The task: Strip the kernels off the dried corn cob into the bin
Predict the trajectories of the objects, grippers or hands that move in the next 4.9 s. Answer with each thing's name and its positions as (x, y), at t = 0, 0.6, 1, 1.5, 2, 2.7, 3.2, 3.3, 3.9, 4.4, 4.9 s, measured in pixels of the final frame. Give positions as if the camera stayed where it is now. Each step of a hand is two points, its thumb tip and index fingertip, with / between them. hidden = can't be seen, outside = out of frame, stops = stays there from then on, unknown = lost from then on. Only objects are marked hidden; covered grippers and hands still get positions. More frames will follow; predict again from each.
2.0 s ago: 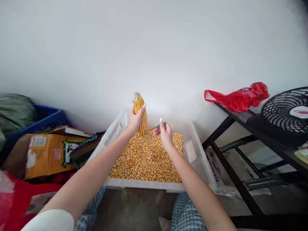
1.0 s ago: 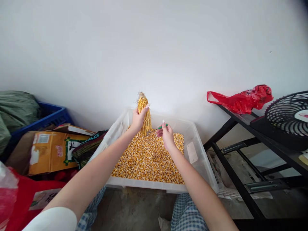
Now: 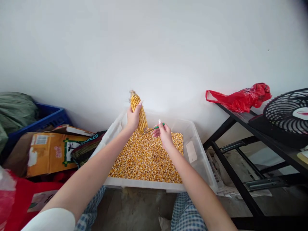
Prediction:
dried yellow corn cob: (139, 113) (138, 113) (144, 118) (145, 119) (150, 122) (148, 119) (149, 118) (147, 117) (146, 118) (149, 119) (146, 118)
green-handled screwdriver: (156, 128) (155, 130) (161, 124) (159, 126) (157, 129) (159, 127) (155, 131) (156, 131) (158, 127) (155, 132) (162, 124)
left hand: (141, 104)/(141, 106) (139, 103)/(139, 106) (143, 104)/(147, 110) (144, 105)/(148, 111) (157, 112)/(155, 116) (151, 108)/(151, 114) (156, 111)/(154, 112) (151, 107)/(150, 110) (149, 107)/(149, 112) (155, 110)/(153, 112) (147, 106)/(150, 112)
right hand: (161, 121)/(157, 127) (157, 123)/(155, 129) (166, 119)/(161, 123) (161, 123)/(159, 126) (161, 122)/(159, 128) (161, 122)/(159, 127) (157, 125)/(156, 131) (158, 124)/(156, 131) (161, 122)/(159, 127) (158, 125)/(156, 131) (169, 120)/(163, 123)

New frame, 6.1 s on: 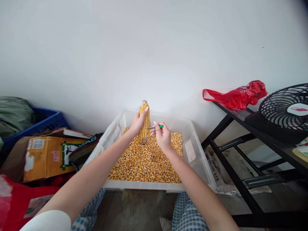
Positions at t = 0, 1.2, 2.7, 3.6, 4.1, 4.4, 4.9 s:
dried yellow corn cob: (144, 123) (148, 123) (146, 121) (150, 123) (146, 122) (141, 122) (135, 121)
green-handled screwdriver: (156, 127) (158, 127) (158, 127) (158, 127) (158, 126) (156, 126) (148, 130)
left hand: (147, 110)/(148, 116) (155, 115)/(153, 117) (151, 111)/(150, 115) (158, 121)/(153, 120) (149, 111)/(150, 115) (138, 107)/(143, 114) (128, 108)/(136, 113)
right hand: (156, 126)/(155, 128) (162, 121)/(160, 127) (161, 121)/(158, 127) (158, 123)/(157, 128) (161, 122)/(158, 126) (160, 122)/(157, 125) (149, 131)/(149, 134)

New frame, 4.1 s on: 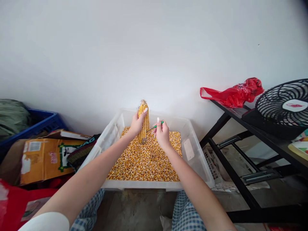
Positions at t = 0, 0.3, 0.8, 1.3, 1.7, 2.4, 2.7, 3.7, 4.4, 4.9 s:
dried yellow corn cob: (143, 122) (139, 122) (133, 121) (134, 121) (134, 121) (138, 124) (139, 125) (137, 121) stops
green-handled screwdriver: (156, 126) (154, 125) (146, 130) (144, 131) (144, 131) (147, 129) (153, 125) (150, 127) stops
left hand: (146, 111)/(147, 114) (135, 107)/(141, 113) (125, 108)/(134, 113) stops
right hand: (159, 121)/(156, 126) (158, 121)/(154, 125) (147, 131)/(147, 134) (145, 132)/(146, 134) (145, 133)/(146, 136) (149, 132)/(150, 135) (154, 126)/(153, 131) (151, 127)/(148, 128) (150, 129)/(148, 130) (149, 129)/(148, 130)

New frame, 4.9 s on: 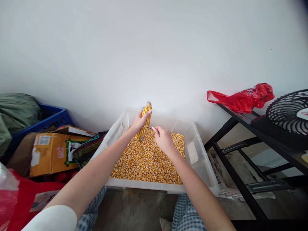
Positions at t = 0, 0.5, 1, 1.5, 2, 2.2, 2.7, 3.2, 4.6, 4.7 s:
dried yellow corn cob: (144, 121) (144, 121) (143, 121) (143, 121) (145, 122) (147, 122) (146, 123) (150, 125) (144, 123) (145, 123)
left hand: (151, 111)/(150, 114) (148, 110)/(149, 113) (145, 108)/(148, 113) (146, 108)/(148, 114) (152, 112)/(152, 114) (156, 117)/(154, 116) (154, 115)/(153, 116) (160, 124)/(157, 121) (149, 111)/(150, 117) (150, 111)/(151, 117)

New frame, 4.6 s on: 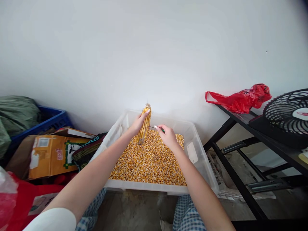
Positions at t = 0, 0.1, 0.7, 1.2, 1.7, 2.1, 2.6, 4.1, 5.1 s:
green-handled screwdriver: (157, 128) (157, 128) (156, 131) (152, 137) (158, 128) (159, 128) (159, 128) (157, 130) (160, 127)
left hand: (149, 112)/(150, 118) (150, 112)/(150, 118) (154, 117)/(154, 118) (156, 118)/(156, 119) (151, 113)/(151, 118) (151, 113)/(152, 118) (152, 113)/(151, 118) (154, 118)/(154, 121) (148, 112)/(150, 119)
right hand: (157, 127)/(155, 130) (157, 128)/(155, 130) (155, 130)/(156, 134) (151, 137)/(152, 141) (158, 127)/(156, 130) (158, 126)/(157, 130) (158, 126)/(157, 130) (157, 128)/(157, 133) (161, 125)/(159, 128)

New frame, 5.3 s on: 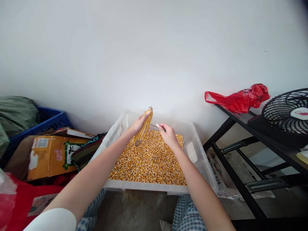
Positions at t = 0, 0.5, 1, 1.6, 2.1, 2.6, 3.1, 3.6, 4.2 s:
green-handled screwdriver: (158, 127) (157, 129) (158, 130) (158, 130) (159, 130) (157, 133) (161, 127) stops
left hand: (149, 113)/(151, 119) (152, 116)/(152, 121) (156, 125)/(154, 122) (155, 121)/(156, 119) (155, 121)/(155, 120) (156, 128)/(155, 126) (153, 117)/(154, 121) stops
right hand: (159, 126)/(157, 129) (157, 127)/(156, 131) (157, 129)/(157, 133) (156, 129)/(157, 133) (157, 128)/(158, 132) (156, 132)/(156, 135) (161, 125)/(160, 128) stops

